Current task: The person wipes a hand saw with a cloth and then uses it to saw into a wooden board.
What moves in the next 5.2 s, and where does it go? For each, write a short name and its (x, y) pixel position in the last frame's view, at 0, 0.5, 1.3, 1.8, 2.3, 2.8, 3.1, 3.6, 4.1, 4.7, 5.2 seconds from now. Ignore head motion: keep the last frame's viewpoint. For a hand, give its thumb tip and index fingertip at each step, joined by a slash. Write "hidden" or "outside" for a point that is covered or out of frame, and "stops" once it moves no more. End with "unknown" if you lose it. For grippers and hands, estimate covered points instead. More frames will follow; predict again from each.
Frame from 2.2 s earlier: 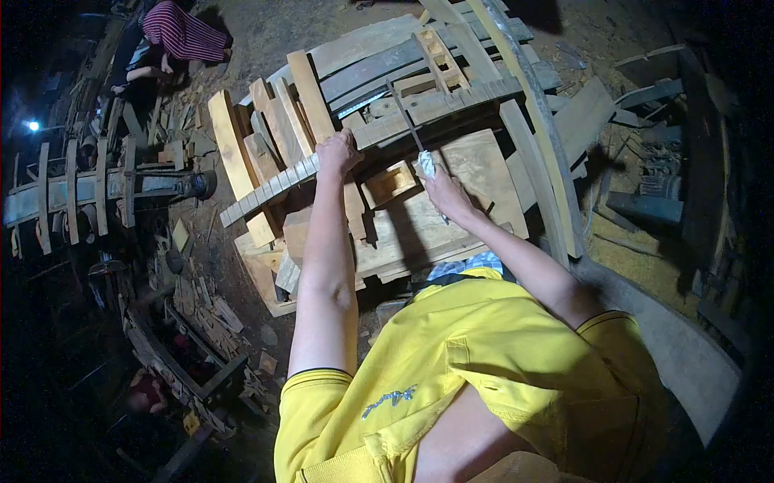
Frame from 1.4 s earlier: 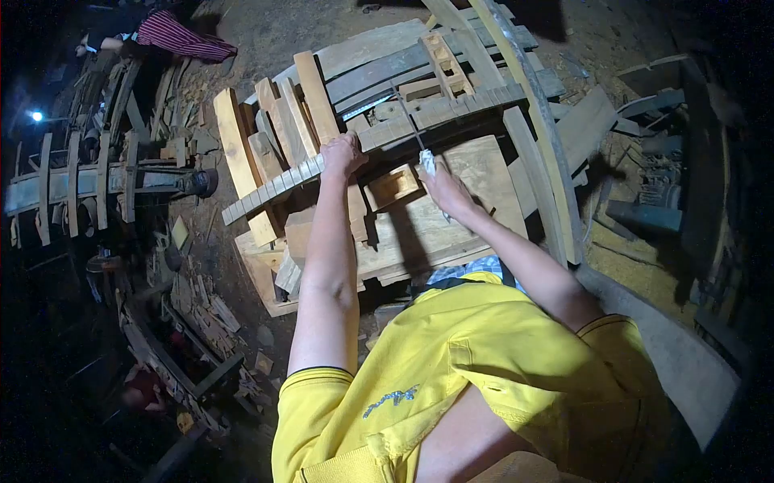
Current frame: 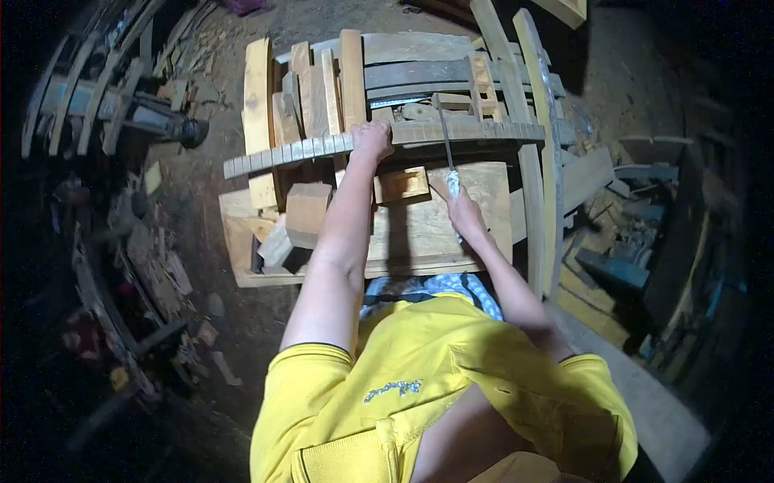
hand saw with cloth-wrapped handle: (450, 163) (454, 168) (448, 140) (445, 136) (449, 164) (449, 156) (448, 129) (436, 157) (437, 143) (438, 157) (438, 152)
right hand: (451, 195)/(456, 192) (453, 200)/(456, 201) (445, 171)/(450, 173) (444, 164)/(448, 166) (446, 196)/(448, 196) (448, 186)/(453, 187) (447, 149)/(451, 156) (437, 187)/(443, 185) (439, 175)/(444, 175) stops

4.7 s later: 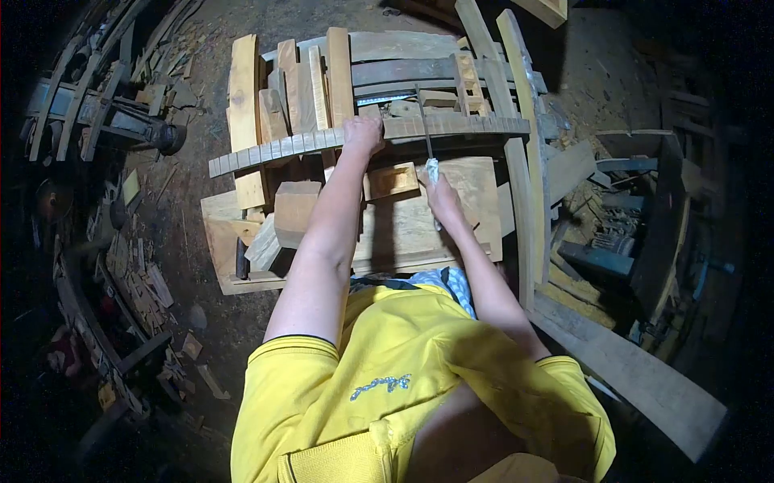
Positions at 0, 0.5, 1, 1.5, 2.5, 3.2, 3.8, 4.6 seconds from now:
hand saw with cloth-wrapped handle: (429, 151) (429, 146) (428, 136) (426, 129) (426, 126) (426, 131) (435, 112) (422, 152)
right hand: (431, 177)/(435, 177) (430, 171)/(434, 174) (430, 162)/(433, 165) (426, 153)/(431, 155) (427, 149)/(431, 153) (429, 157)/(433, 161) (431, 132)/(431, 142) (423, 180)/(428, 180)

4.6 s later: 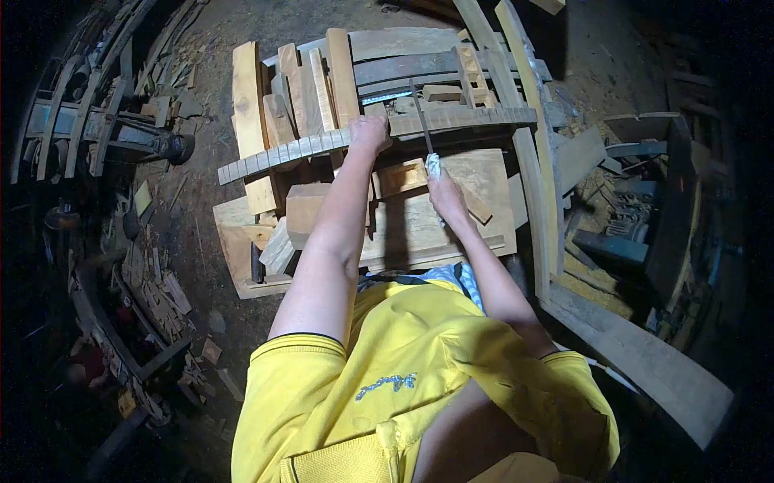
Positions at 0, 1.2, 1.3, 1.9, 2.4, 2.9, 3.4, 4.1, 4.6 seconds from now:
hand saw with cloth-wrapped handle: (429, 147) (422, 122) (425, 133) (428, 137) (424, 127) (420, 117) (422, 119) (428, 140) (423, 129)
right hand: (432, 176)/(437, 175) (429, 147)/(433, 149) (432, 161)/(435, 162) (434, 166)/(437, 164) (432, 153)/(435, 153) (429, 143)/(430, 143) (431, 146)/(433, 146) (436, 164)/(438, 164) (431, 154)/(433, 156)

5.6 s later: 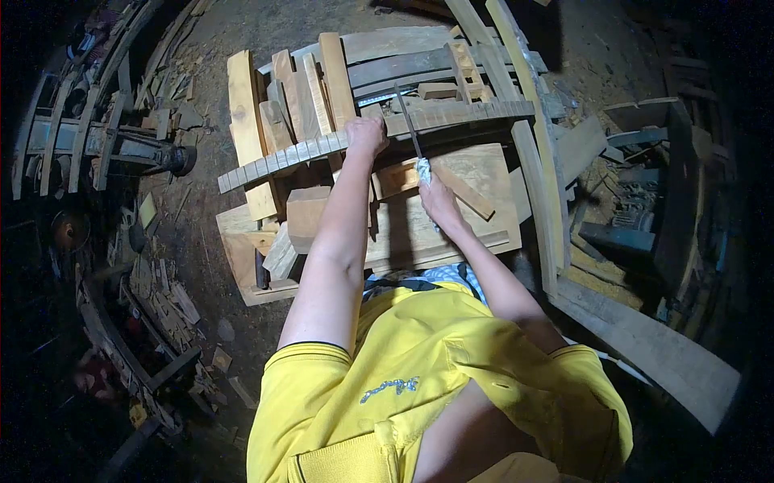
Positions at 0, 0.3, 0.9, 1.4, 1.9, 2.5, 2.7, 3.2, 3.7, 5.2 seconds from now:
hand saw with cloth-wrapped handle: (418, 152) (416, 144) (408, 123) (408, 123) (412, 131) (414, 139) (407, 121) (410, 127) (414, 137) (414, 137)
right hand: (423, 182)/(428, 178) (422, 174)/(428, 171) (417, 151)/(421, 151) (418, 149)/(423, 151) (422, 162)/(425, 160) (423, 166)/(427, 166) (417, 147)/(422, 146) (420, 154)/(423, 155) (422, 164)/(426, 162) (419, 166)/(424, 164)

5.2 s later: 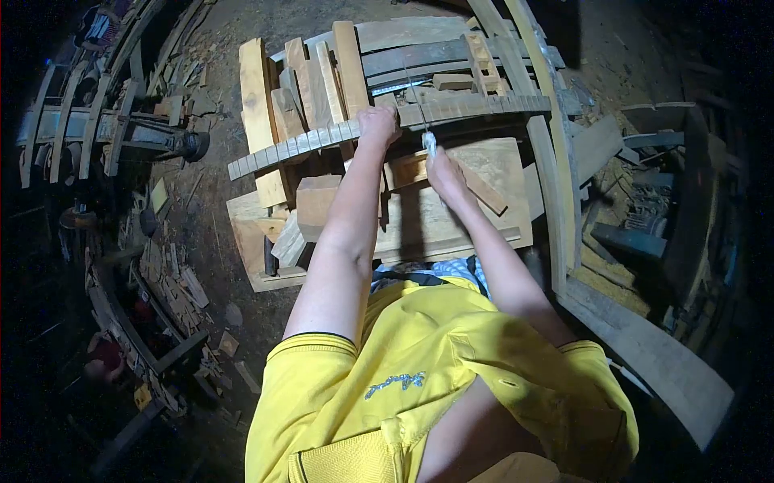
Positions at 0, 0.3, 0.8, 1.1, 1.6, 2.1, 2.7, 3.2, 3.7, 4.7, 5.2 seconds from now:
hand saw with cloth-wrapped handle: (427, 128) (427, 129) (434, 151) (429, 132) (436, 119) (427, 150) (425, 156) (424, 156) (421, 146) (411, 111) (413, 115)
right hand: (431, 158)/(437, 156) (431, 160)/(437, 154) (439, 180)/(444, 179) (433, 162)/(437, 160) (433, 140)/(432, 144) (427, 181)/(433, 178) (430, 185)/(436, 181) (428, 185)/(433, 183) (427, 175)/(431, 173) (418, 139)/(422, 140) (420, 144)/(425, 142)

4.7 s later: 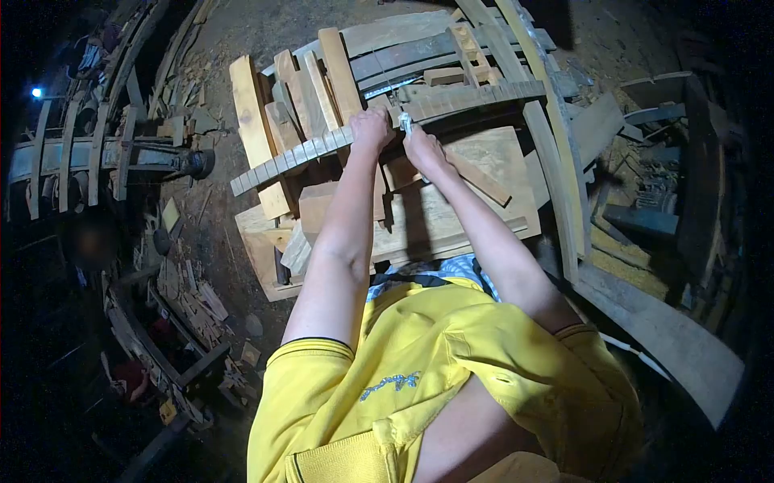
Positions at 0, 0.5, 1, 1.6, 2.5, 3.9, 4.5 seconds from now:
hand saw with cloth-wrapped handle: (402, 111) (404, 114) (409, 134) (402, 113) (404, 119) (416, 147) (406, 123)
right hand: (411, 138)/(416, 139) (414, 143)/(419, 141) (418, 161)/(423, 159) (410, 138)/(416, 136) (412, 147)/(419, 145) (421, 170)/(427, 166) (412, 148)/(418, 144)

